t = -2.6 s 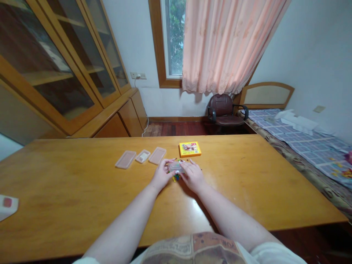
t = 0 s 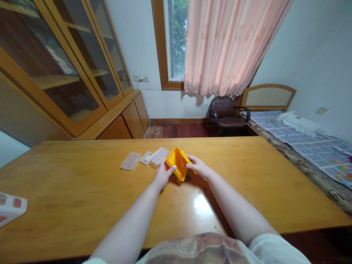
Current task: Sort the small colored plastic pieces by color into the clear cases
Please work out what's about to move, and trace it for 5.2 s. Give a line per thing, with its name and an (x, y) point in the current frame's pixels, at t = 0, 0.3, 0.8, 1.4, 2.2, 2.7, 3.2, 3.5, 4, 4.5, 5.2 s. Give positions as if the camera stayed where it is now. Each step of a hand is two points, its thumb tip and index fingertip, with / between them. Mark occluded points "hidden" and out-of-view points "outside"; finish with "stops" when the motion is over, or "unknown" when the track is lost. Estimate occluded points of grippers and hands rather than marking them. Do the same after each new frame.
yellow box with picture label: (180, 164) (179, 159) (186, 157) (188, 160) (182, 162) (189, 153) (206, 150) stops
pile of small colored plastic pieces: (185, 177) (185, 177) (185, 177) (185, 177) (185, 177) (185, 177) (183, 172) (185, 171) (187, 171) (187, 177) (194, 169)
left hand: (175, 166)/(170, 154) (171, 162)/(171, 156) (171, 167)/(171, 158) (169, 169)/(175, 160) (178, 168)/(170, 152) (176, 168)/(175, 154) (181, 170)/(181, 161) (183, 171)/(181, 161) (186, 173)/(180, 160) (190, 163)/(189, 156) (190, 169)/(192, 160)
right hand: (184, 166)/(180, 156) (190, 161)/(187, 159) (196, 165)/(193, 163) (196, 165)/(194, 163) (187, 169)/(185, 159) (195, 162)/(191, 154) (210, 157)/(205, 150) (214, 197)/(211, 173) (198, 190)/(204, 170) (186, 173)/(186, 159) (194, 158)/(190, 158)

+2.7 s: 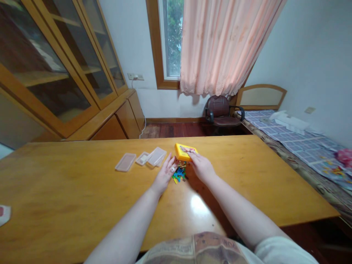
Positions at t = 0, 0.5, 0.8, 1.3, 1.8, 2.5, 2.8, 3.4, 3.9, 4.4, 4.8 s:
yellow box with picture label: (186, 153) (203, 149) stops
pile of small colored plastic pieces: (179, 173) (180, 172) (182, 171) (183, 170) (183, 176) (190, 167) (190, 170) (189, 174) (188, 173) (189, 174) (194, 173)
left hand: (173, 167)/(171, 154) (178, 169)/(178, 160) (180, 171)/(177, 161) (183, 172)/(177, 160) (187, 162)/(186, 155) (187, 168)/(189, 160) (185, 167)/(186, 164) (186, 168)/(186, 165) (185, 166)/(182, 158) (195, 181)/(190, 162) (193, 174)/(193, 172)
right hand: (192, 161)/(188, 153) (207, 155)/(202, 149) (211, 195)/(208, 171) (195, 189)/(201, 169) (183, 172)/(183, 158) (191, 157)/(187, 157) (185, 161)/(183, 160) (192, 158)/(187, 157) (188, 160)/(185, 158) (196, 156)/(192, 156) (200, 155)/(196, 155)

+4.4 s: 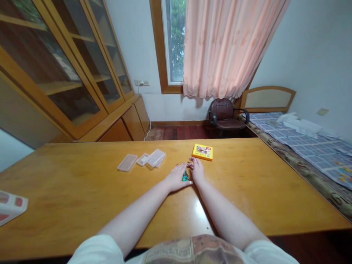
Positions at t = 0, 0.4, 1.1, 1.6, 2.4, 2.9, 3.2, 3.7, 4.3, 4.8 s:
clear plastic case: (156, 158) (156, 158) (156, 158) (156, 158) (158, 155) (181, 154) stops
clear plastic case: (153, 164) (153, 164) (153, 164) (153, 164) (153, 164) (153, 164) (160, 156) (165, 154) (167, 154) (169, 153)
small clear plastic case: (143, 159) (143, 159) (143, 159) (143, 159) (143, 159) (143, 159) (143, 159) (143, 159) (143, 159) (149, 155)
left hand: (193, 183)/(189, 164) (192, 176)/(191, 174) (183, 174)/(180, 166) (189, 187)/(187, 167) (162, 160)/(161, 150) (183, 159)/(184, 151) (166, 159)/(160, 152) (169, 163)/(171, 154) (176, 164)/(174, 153) (158, 162)/(153, 154)
right hand: (194, 158)/(191, 159) (199, 157)/(195, 157) (191, 159)/(187, 159) (193, 163)/(191, 165) (191, 164)/(197, 153) (192, 163)/(198, 153) (190, 164)/(193, 153) (189, 165)/(191, 155) (190, 164)/(193, 155) (195, 162)/(197, 154)

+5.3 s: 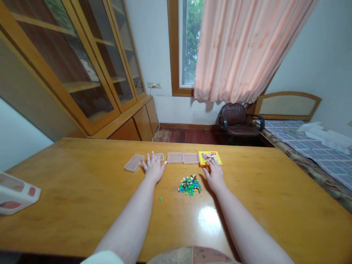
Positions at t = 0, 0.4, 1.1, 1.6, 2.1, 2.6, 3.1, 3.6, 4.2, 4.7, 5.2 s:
clear plastic case: (134, 163) (129, 157) (150, 159) (160, 157) (161, 156) (164, 155) stops
small clear plastic case: (157, 158) (151, 165) (151, 165) (151, 165) (151, 165) (145, 160) (150, 155) stops
left hand: (164, 161)/(159, 153) (137, 158)/(129, 152) (150, 163)/(152, 152) (159, 161)/(164, 153) (167, 167)/(165, 157) (156, 161)/(147, 155) (168, 185)/(165, 168) (187, 188)/(188, 172) (185, 192)/(186, 175) (181, 199)/(179, 181) (185, 193)/(182, 176)
right hand: (205, 167)/(207, 160) (205, 166)/(206, 158) (204, 166)/(206, 158) (204, 166)/(206, 159) (202, 167)/(205, 160) (203, 165)/(208, 157) (199, 178)/(200, 165) (192, 196)/(191, 175) (200, 200)/(197, 181) outside outside

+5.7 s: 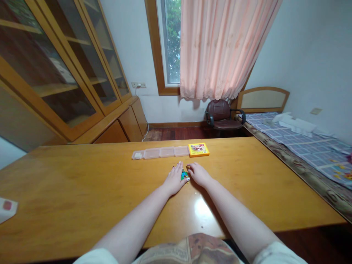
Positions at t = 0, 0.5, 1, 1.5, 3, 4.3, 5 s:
left hand: (188, 179)/(183, 164) (186, 177)/(185, 165) (184, 174)/(183, 164) (183, 173)/(183, 164) (187, 178)/(190, 171) (181, 173)/(183, 168) (184, 174)/(185, 166)
right hand: (190, 169)/(187, 166) (193, 171)/(188, 168) (190, 168)/(187, 165) (189, 170)/(185, 167) (194, 170)/(189, 169) (194, 165)/(194, 170) (194, 164)/(192, 166)

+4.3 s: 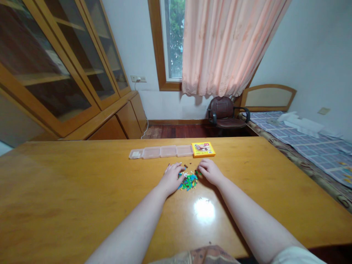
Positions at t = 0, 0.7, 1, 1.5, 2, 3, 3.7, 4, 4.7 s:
left hand: (184, 176)/(186, 169) (187, 176)/(188, 168) (188, 178)/(190, 169) (193, 184)/(197, 174) (193, 182)/(196, 175) (178, 175)/(185, 175) (184, 176)/(187, 168) (180, 175)/(186, 173) (177, 174)/(184, 172)
right hand: (198, 167)/(198, 172) (198, 165)/(196, 168) (198, 166)/(194, 166) (201, 163)/(200, 171) (198, 167)/(200, 175) (197, 170)/(199, 179) (198, 165)/(198, 173) (200, 162)/(199, 169) (193, 172)/(193, 176)

